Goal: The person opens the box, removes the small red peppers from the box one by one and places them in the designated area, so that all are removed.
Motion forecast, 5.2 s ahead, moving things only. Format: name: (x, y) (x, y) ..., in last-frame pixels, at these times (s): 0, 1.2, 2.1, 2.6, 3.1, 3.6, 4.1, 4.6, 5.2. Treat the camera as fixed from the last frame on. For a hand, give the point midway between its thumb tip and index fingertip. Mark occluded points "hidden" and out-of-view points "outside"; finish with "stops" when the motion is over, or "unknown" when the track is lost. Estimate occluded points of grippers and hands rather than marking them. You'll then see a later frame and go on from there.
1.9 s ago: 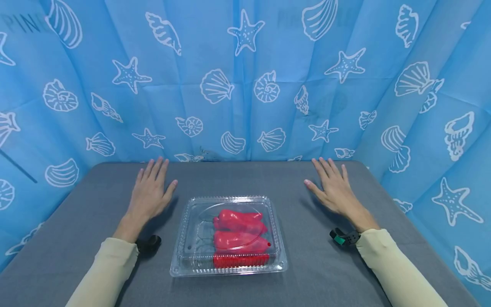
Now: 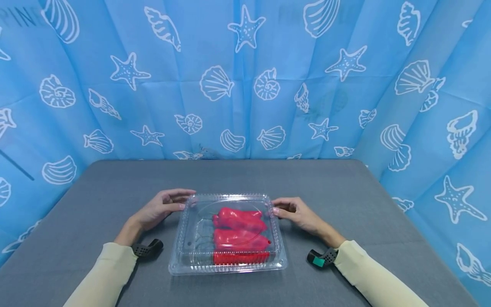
clear plastic clamshell box: (229, 234) (223, 218) (223, 204) (228, 207) (230, 207) stops
small red pepper: (241, 218) (234, 204) (228, 190) (231, 189) (233, 190) stops
small red pepper: (241, 240) (235, 223) (232, 206) (236, 205) (241, 205) (243, 207) stops
left hand: (194, 200) (195, 195) (189, 188) (191, 195) (193, 199) stops
right hand: (276, 209) (275, 207) (270, 203) (269, 201) (272, 196) (273, 198) (275, 195) stops

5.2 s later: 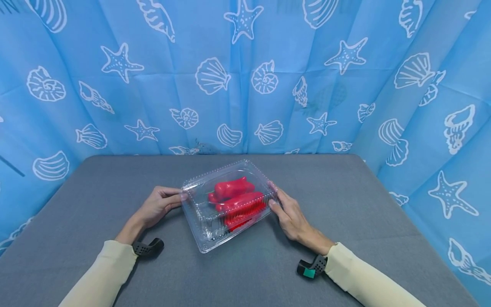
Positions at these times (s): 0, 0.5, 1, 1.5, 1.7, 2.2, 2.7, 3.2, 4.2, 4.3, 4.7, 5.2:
clear plastic clamshell box: (229, 206) (229, 205) (226, 206) (222, 214) (224, 214) (225, 212) stops
small red pepper: (232, 188) (232, 188) (233, 189) (234, 205) (235, 207) (236, 210) (235, 214) (235, 216) (234, 211) stops
small red pepper: (242, 204) (241, 203) (239, 206) (234, 225) (236, 227) (237, 230) (235, 235) (233, 237) (233, 231) stops
right hand: (274, 191) (275, 192) (276, 192) (276, 190) (277, 187) (277, 177) (274, 163) (271, 169) (267, 179) (267, 179) (268, 177) (260, 176)

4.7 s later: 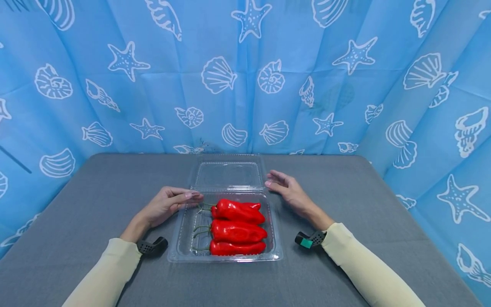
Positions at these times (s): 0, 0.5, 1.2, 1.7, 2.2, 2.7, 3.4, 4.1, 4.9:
small red pepper: (239, 211) (239, 211) (238, 211) (238, 211) (238, 209) (242, 198) (260, 185) (276, 170) (286, 168)
right hand: (274, 178) (266, 177) (238, 214) (236, 224) (237, 223) (243, 209) (259, 188) (276, 171) (287, 165)

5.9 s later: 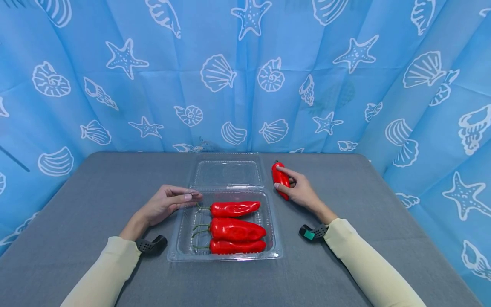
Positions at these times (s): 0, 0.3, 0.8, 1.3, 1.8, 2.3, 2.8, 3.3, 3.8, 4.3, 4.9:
small red pepper: (237, 229) (237, 229) (237, 229) (237, 229) (237, 229) (237, 229) (237, 229) (237, 229) (237, 231) (236, 231) (238, 210)
right hand: (282, 177) (282, 179) (282, 177) (282, 177) (287, 170) (275, 171) (250, 200) (239, 222) (240, 237) (241, 239) (242, 217)

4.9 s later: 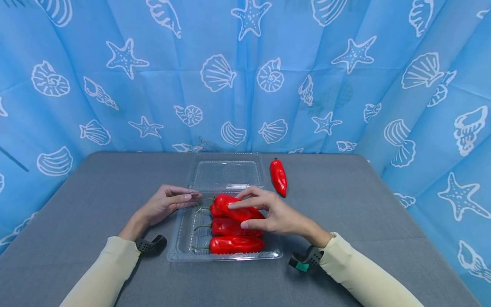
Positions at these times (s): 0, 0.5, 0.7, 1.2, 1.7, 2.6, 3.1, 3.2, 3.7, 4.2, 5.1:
small red pepper: (238, 210) (242, 199) (244, 199) (251, 193) (260, 182) (282, 168) (291, 166) (293, 167) (295, 175) stops
right hand: (242, 217) (248, 206) (250, 206) (254, 198) (264, 187) (284, 168) (295, 164) (297, 164) (298, 171) stops

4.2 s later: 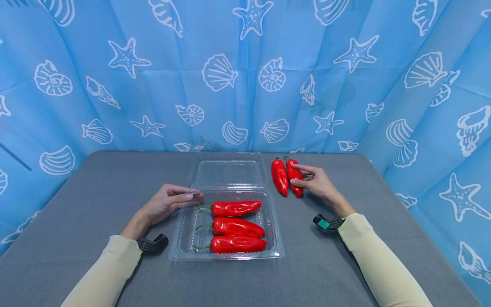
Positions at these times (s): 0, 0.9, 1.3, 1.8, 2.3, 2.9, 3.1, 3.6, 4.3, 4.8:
right hand: (298, 174) (297, 173) (297, 172) (297, 172) (298, 170) (298, 170) (298, 170) (300, 170) (302, 165) (295, 163)

